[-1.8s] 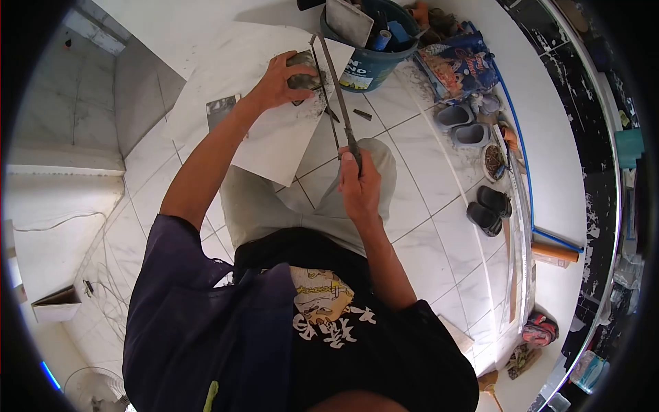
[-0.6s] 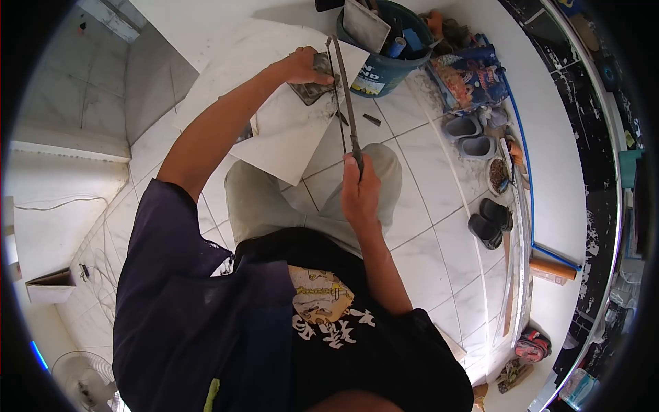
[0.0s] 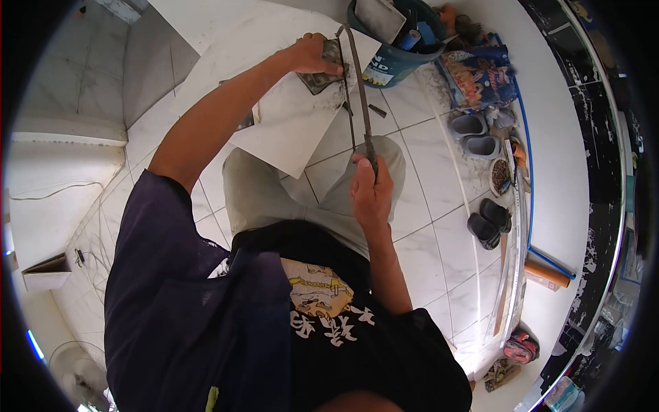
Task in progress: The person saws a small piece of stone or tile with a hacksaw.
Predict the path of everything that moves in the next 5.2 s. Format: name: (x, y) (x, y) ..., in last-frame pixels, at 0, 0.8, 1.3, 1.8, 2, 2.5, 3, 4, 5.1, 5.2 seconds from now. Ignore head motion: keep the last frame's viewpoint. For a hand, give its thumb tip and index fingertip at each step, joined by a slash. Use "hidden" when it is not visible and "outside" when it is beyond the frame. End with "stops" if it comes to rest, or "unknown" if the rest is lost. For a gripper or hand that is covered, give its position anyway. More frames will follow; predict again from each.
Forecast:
hacksaw with dark handle: (362, 95) (358, 85) (354, 53) (355, 55) (356, 61) (356, 70) (358, 73) (356, 77) (348, 33) (351, 31)
right hand: (364, 161)/(354, 163) (357, 145)/(353, 153) (354, 107)/(351, 117) (357, 112)/(349, 118) (355, 117)/(349, 123) (355, 131)/(350, 139) (356, 133)/(350, 138) (353, 125)/(350, 138) (346, 87)/(344, 98) (349, 89)/(346, 99)

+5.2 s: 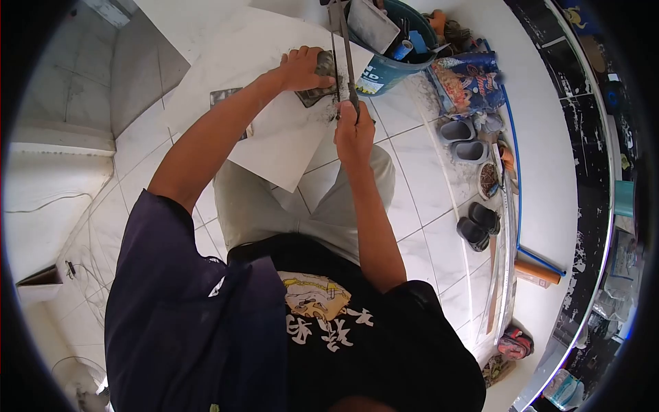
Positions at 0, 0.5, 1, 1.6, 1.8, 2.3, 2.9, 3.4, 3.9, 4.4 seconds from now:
hacksaw with dark handle: (347, 43) (349, 67) (349, 88) (350, 90) (348, 56) (344, 52) (363, 81) (362, 83) (348, 117) (355, 83)
dark mottled stone piece: (316, 79) (317, 79) (319, 78) (319, 78) (320, 79) (318, 79) (323, 77) (324, 78) (318, 95) (320, 95)
left hand: (332, 84)/(318, 50) (332, 85)/(317, 50) (320, 99)/(317, 50) (319, 99)/(318, 52) (322, 99)/(318, 50) (323, 97)/(316, 48) (332, 92)/(327, 46) (332, 92)/(327, 46) (325, 111)/(326, 62) (327, 109)/(325, 61)
right hand: (343, 102)/(340, 112) (346, 133)/(342, 141) (345, 146)/(343, 151) (346, 141)/(342, 149) (343, 111)/(340, 120) (343, 103)/(339, 114) (358, 127)/(349, 126) (355, 134)/(348, 132) (342, 167)/(342, 162) (344, 140)/(338, 136)

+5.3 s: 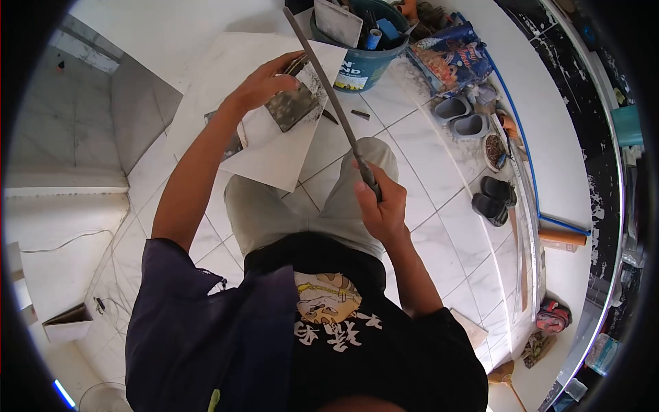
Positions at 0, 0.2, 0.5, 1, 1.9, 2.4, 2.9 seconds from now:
hacksaw with dark handle: (332, 97) (333, 100) (320, 124) (318, 146) (315, 128) (310, 91) (310, 85)
dark mottled stone piece: (291, 96) (292, 105) (298, 107) (307, 105) stops
left hand: (297, 82)/(301, 56) (290, 94)/(297, 81) (298, 104)/(292, 97) (306, 122)/(297, 112) (304, 120)/(300, 108) stops
right hand: (356, 180)/(357, 164) (349, 190)/(349, 174) (335, 200)/(338, 184) (332, 231)/(340, 210) (322, 193)/(327, 182) (316, 164)/(320, 160) (313, 154)/(314, 151)

